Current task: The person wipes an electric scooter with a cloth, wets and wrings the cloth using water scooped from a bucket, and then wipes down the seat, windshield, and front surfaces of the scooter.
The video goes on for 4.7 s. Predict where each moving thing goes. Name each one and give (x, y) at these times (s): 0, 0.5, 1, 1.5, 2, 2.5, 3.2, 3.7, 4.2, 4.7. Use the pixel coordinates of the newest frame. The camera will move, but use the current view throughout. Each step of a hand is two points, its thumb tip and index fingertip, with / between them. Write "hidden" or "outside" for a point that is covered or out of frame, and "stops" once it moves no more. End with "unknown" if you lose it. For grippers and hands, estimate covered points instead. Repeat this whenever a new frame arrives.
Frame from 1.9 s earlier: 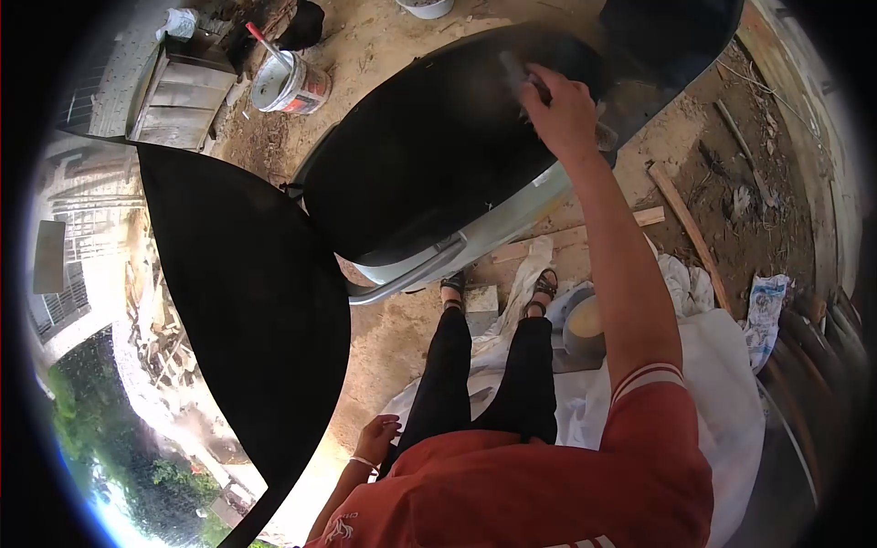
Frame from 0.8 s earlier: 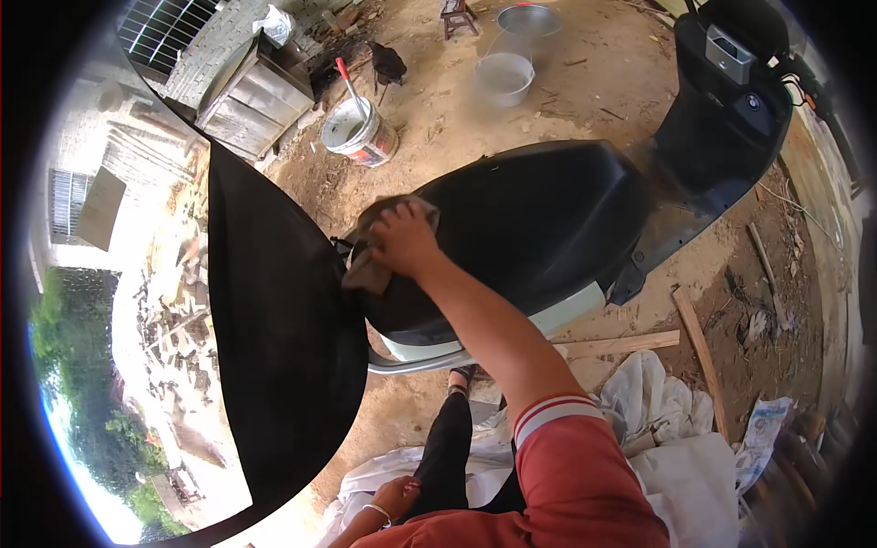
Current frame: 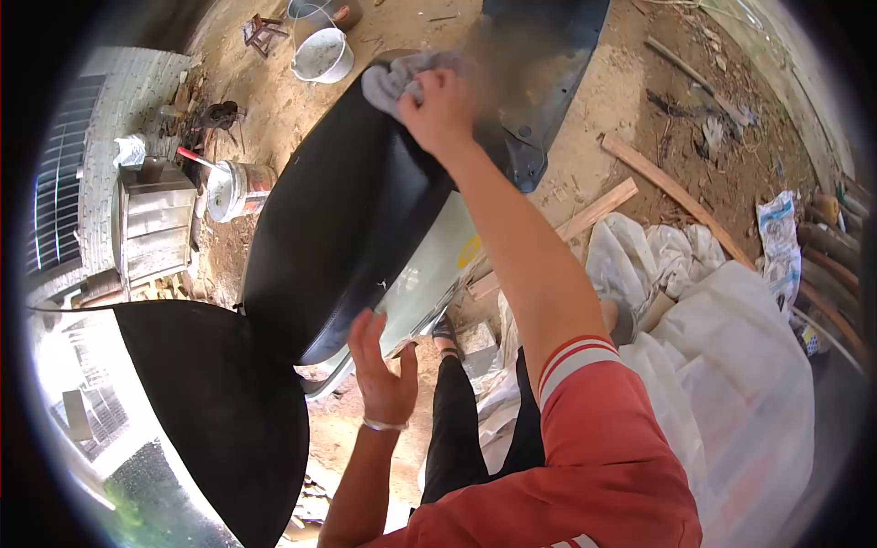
gray cleaning cloth: (400, 79) (468, 206) (418, 290) (490, 137) (505, 136) (440, 302) (402, 303) (420, 314) (494, 228) (406, 344)
left hand: (402, 348)/(383, 318) (391, 203)/(376, 172) (396, 203)/(377, 172) (399, 203)/(378, 168) (402, 202)/(381, 168) (406, 204)/(382, 168) (393, 205)/(377, 173) stops
right hand: (406, 98)/(419, 83) (470, 205)/(482, 195) (390, 338)/(398, 306) (487, 153)/(498, 143) (500, 143)/(504, 134) (413, 317)/(442, 294) (386, 323)/(401, 301) (375, 325)/(415, 303) (493, 218)/(506, 213) (413, 326)/(406, 323)

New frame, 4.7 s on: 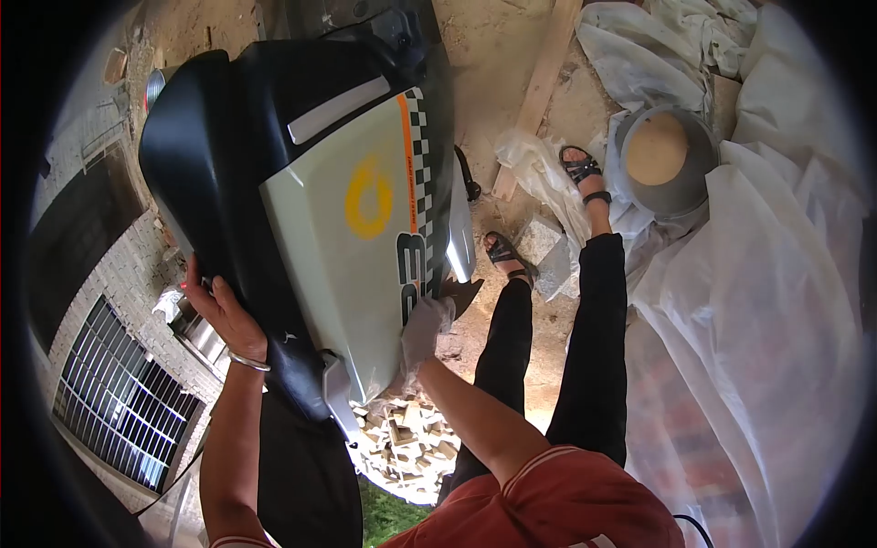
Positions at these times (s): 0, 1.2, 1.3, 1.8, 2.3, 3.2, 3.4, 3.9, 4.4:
gray cleaning cloth: (425, 326) (423, 348) (399, 380) (410, 144) (392, 106) outside outside outside outside
left hand: (213, 277)/(195, 254) (218, 274)/(195, 257) (218, 275)/(194, 257) (211, 276)/(187, 255) (212, 275)/(189, 253) (169, 177)/(152, 183) (172, 173)/(155, 181) (169, 159)/(152, 173) (173, 168)/(153, 183)
right hand: (421, 303)/(413, 303) (426, 321)/(414, 318) (408, 337)/(388, 337) (401, 159)/(418, 139) (401, 85)/(410, 69) outside outside outside outside

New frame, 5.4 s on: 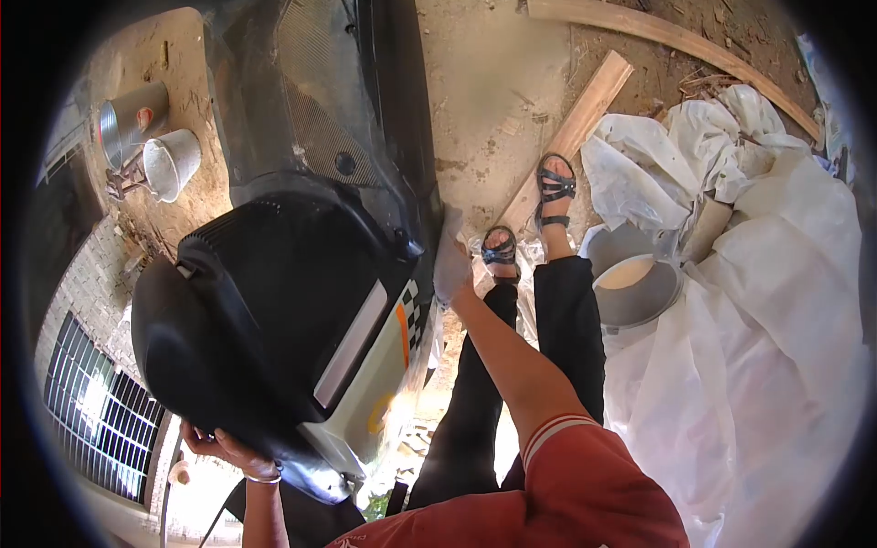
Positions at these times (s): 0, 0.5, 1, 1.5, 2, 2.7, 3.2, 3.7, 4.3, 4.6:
gray cleaning cloth: (449, 260) (383, 41) (384, 317) (268, 173) (273, 305) (149, 263) (269, 414) (328, 544) (178, 430) (252, 457)
left hand: (218, 434)/(185, 418) (215, 434)/(184, 420) (212, 434)/(185, 422) (213, 432)/(186, 421) (216, 430)/(185, 422) (217, 428)/(187, 422) (223, 447)/(188, 441) (344, 531)/(329, 519) (210, 449)/(183, 435) (334, 499)/(326, 491)
right hand: (446, 267)/(448, 262) (404, 56)/(390, 59) (351, 299)/(346, 290) (259, 164)/(248, 152) (284, 358)/(265, 342) (137, 263)/(125, 233) (276, 410)/(233, 401) outside (470, 460)/(469, 451) (468, 435)/(474, 420)

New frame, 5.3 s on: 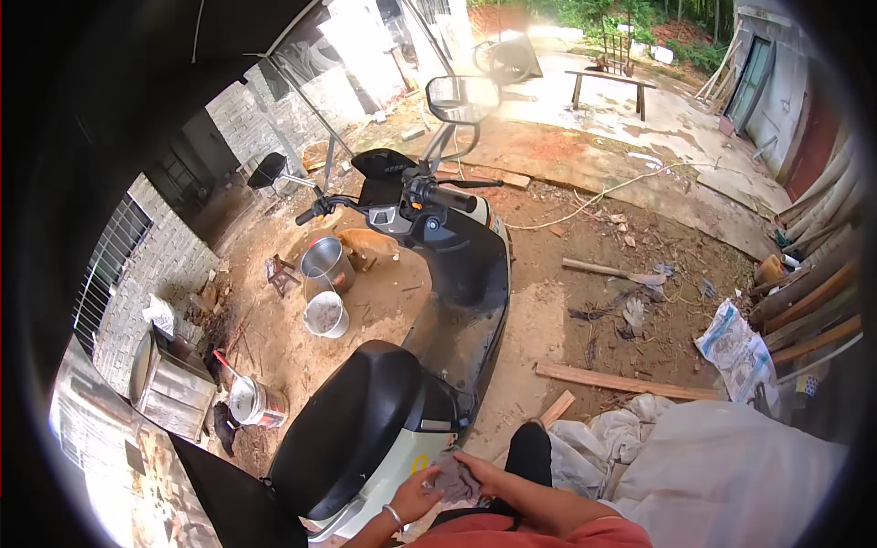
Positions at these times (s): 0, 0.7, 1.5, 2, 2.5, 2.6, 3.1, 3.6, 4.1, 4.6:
gray cleaning cloth: (455, 479) (578, 309) (518, 67) (507, 116) (463, 62) (455, 65) (397, 48) (363, 39) (353, 16) (358, 5)
left hand: (444, 493)/(437, 471) (502, 359)/(503, 378) (481, 349)/(478, 355) (504, 291)/(502, 298) (509, 104)/(489, 107) (509, 103)/(495, 104) (515, 114)/(502, 109) (519, 99)/(513, 105) stops
right hand: (454, 453)/(439, 464) (586, 291)/(573, 294) (529, 52)/(513, 57) (509, 114)/(504, 114) (475, 73)/(469, 64) (463, 70)/(455, 66) (402, 51)/(394, 47) (371, 42)/(360, 38) (361, 16)/(352, 8) (370, 9)/(357, 6)

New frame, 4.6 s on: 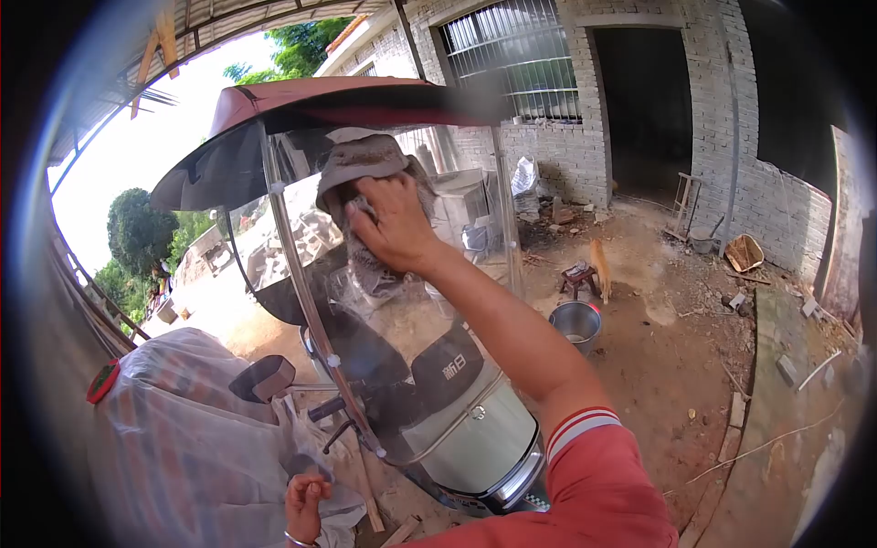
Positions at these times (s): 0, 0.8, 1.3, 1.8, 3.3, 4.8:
gray cleaning cloth: (367, 185) (424, 208) (479, 393) (408, 531) (454, 517) (446, 502)
left hand: (316, 485)/(319, 483) (315, 483)/(317, 482) (314, 476)/(315, 473) (406, 514)/(425, 515) (421, 526)/(430, 524) outside
right hand: (357, 214)/(360, 190) (437, 153)/(453, 131) (480, 376)/(488, 358) (413, 532)/(408, 518) (463, 514)/(459, 510) (454, 492)/(443, 483)

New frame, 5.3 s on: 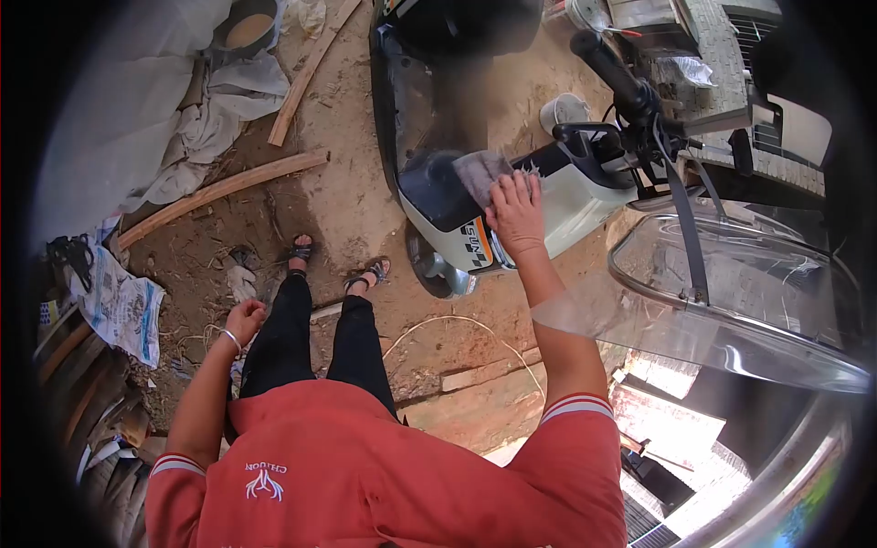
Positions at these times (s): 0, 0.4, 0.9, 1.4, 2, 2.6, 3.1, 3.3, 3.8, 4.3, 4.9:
gray cleaning cloth: (482, 175) (453, 228) (402, 205) (442, 195) (410, 197) (399, 362) (449, 336) (520, 304) (580, 256) (611, 236) (550, 250)
left hand: (261, 310)/(264, 308) (237, 346)/(238, 350) (306, 331)/(295, 312) (311, 324)/(300, 308) (303, 314)/(294, 297) (380, 352)/(395, 324) (448, 379)/(452, 350) (485, 308)/(477, 296) (563, 152)/(540, 120) (574, 143)/(560, 141) (585, 161)/(574, 152)
right hand: (492, 208)/(497, 187) (475, 221)/(475, 208) (410, 207)/(411, 201) (459, 164)/(466, 160) (424, 204)/(425, 199) (406, 346)/(399, 339) (469, 335)/(453, 328) (545, 304)/(540, 288) (574, 245)/(592, 244) (618, 213)/(634, 208) (564, 243)/(555, 233)

